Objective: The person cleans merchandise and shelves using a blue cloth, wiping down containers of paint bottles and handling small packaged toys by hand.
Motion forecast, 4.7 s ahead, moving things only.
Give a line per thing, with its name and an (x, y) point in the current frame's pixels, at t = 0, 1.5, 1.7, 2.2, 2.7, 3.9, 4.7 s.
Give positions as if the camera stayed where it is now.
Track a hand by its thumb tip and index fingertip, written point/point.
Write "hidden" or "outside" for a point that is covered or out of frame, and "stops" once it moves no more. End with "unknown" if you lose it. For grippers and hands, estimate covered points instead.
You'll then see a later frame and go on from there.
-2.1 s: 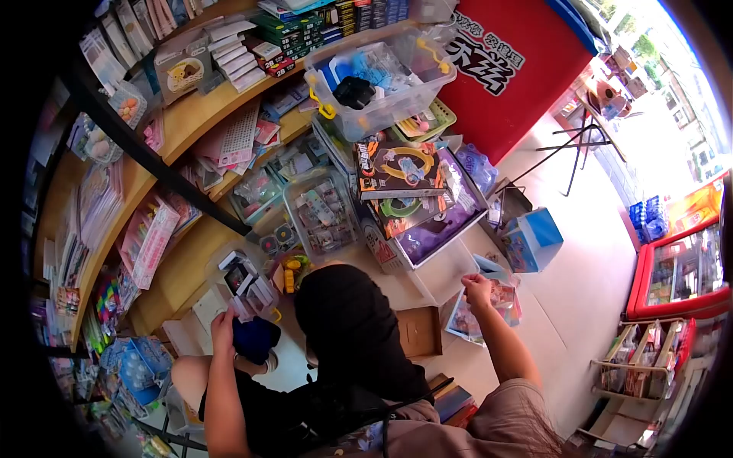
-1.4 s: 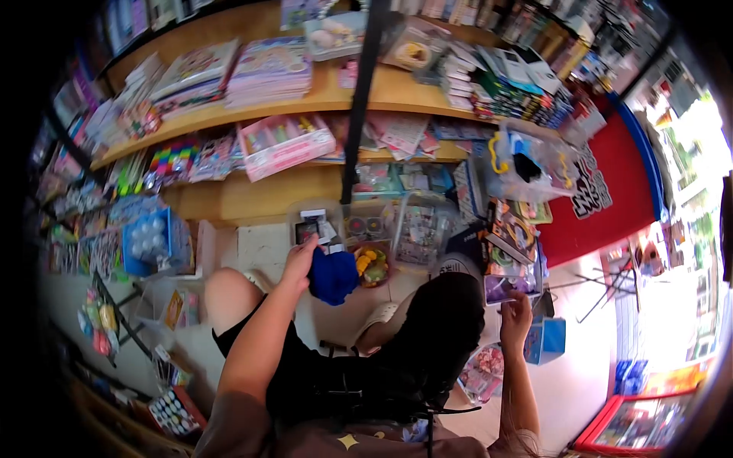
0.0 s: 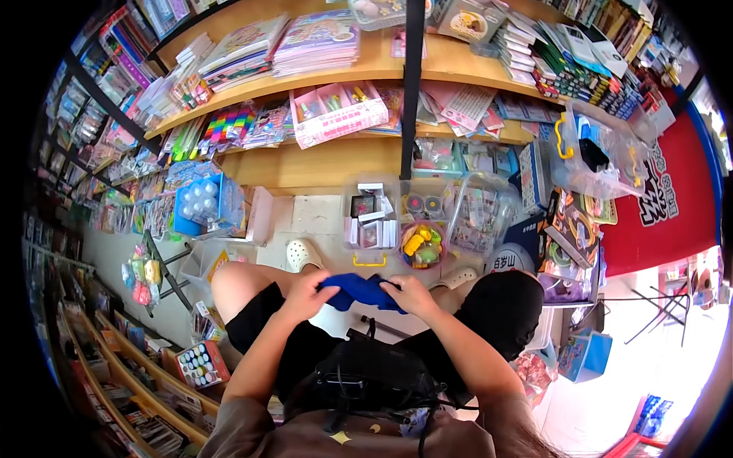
blue cleaning cloth: (361, 292) (419, 292) (417, 299) (432, 288) (435, 269) (422, 230) (434, 238)
green toy in clear packaging: hidden (432, 250) (432, 250) (435, 243) (414, 226) (392, 211) (396, 212)
left hand: (337, 290)/(335, 285) (419, 261)/(418, 252) (429, 265)/(431, 252) (432, 252)/(431, 239) (404, 228)/(410, 214) (394, 228)/(391, 200) (398, 214)/(401, 207)
right hand: (382, 286)/(386, 286) (413, 271)/(397, 270) (424, 277)/(412, 274) (438, 282)/(429, 279) (442, 261)/(434, 256) (402, 222)/(407, 203) (433, 215)/(418, 215)

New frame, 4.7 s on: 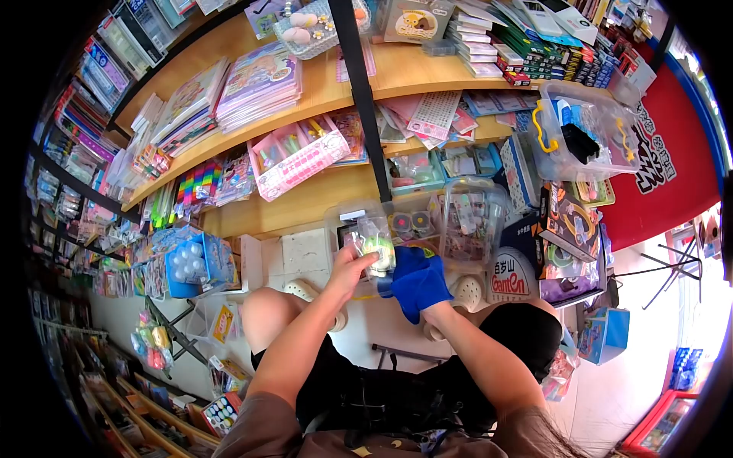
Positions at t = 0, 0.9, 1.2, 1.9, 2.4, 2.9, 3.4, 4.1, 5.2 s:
blue cleaning cloth: (417, 282) (415, 281) (405, 275) (381, 269) (378, 274) (386, 281) (371, 261) stops
green toy in clear packaging: (376, 252) (373, 258) (362, 259) (357, 257) (354, 253) (348, 254) (342, 250) (351, 249) (359, 249)
left hand: (377, 256)/(380, 246) (378, 275)/(368, 244) (365, 277)/(355, 248) (353, 257)/(357, 248) (344, 248)/(351, 246) (344, 254)/(339, 244) (335, 249)/(325, 242) (332, 245)/(348, 242) (344, 248)/(345, 240)
right hand: (411, 258)/(396, 260) (401, 274)/(401, 267) (395, 265)/(397, 256) (385, 249)/(377, 244) (384, 252)/(372, 250) (390, 258)/(382, 265) (378, 246)/(382, 249) (368, 262)/(375, 248) (372, 262)/(380, 245)

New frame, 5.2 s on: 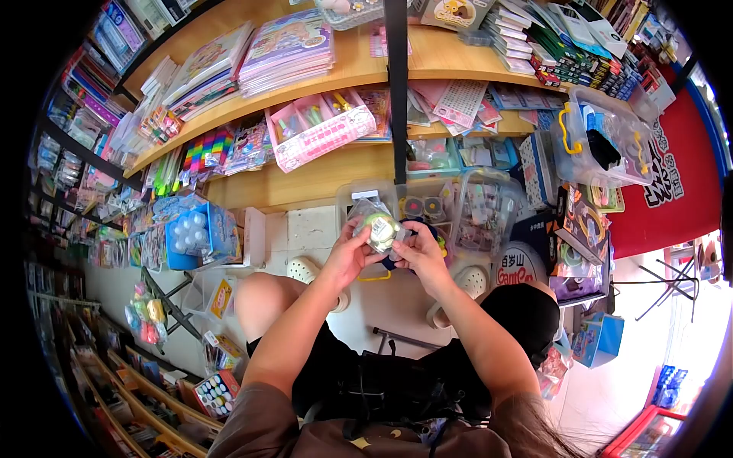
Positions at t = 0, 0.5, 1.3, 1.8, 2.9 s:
green toy in clear packaging: (380, 229) (380, 229) (382, 229) (386, 226) (402, 240)
left hand: (366, 227)/(365, 218) (375, 230)/(369, 217) (378, 231)/(369, 217) (382, 229)/(370, 215) (390, 250)/(385, 232)
right hand: (395, 243)/(403, 227) (398, 244)/(403, 230) (397, 245)/(411, 230) (400, 244)/(411, 230) (421, 237)/(419, 218)

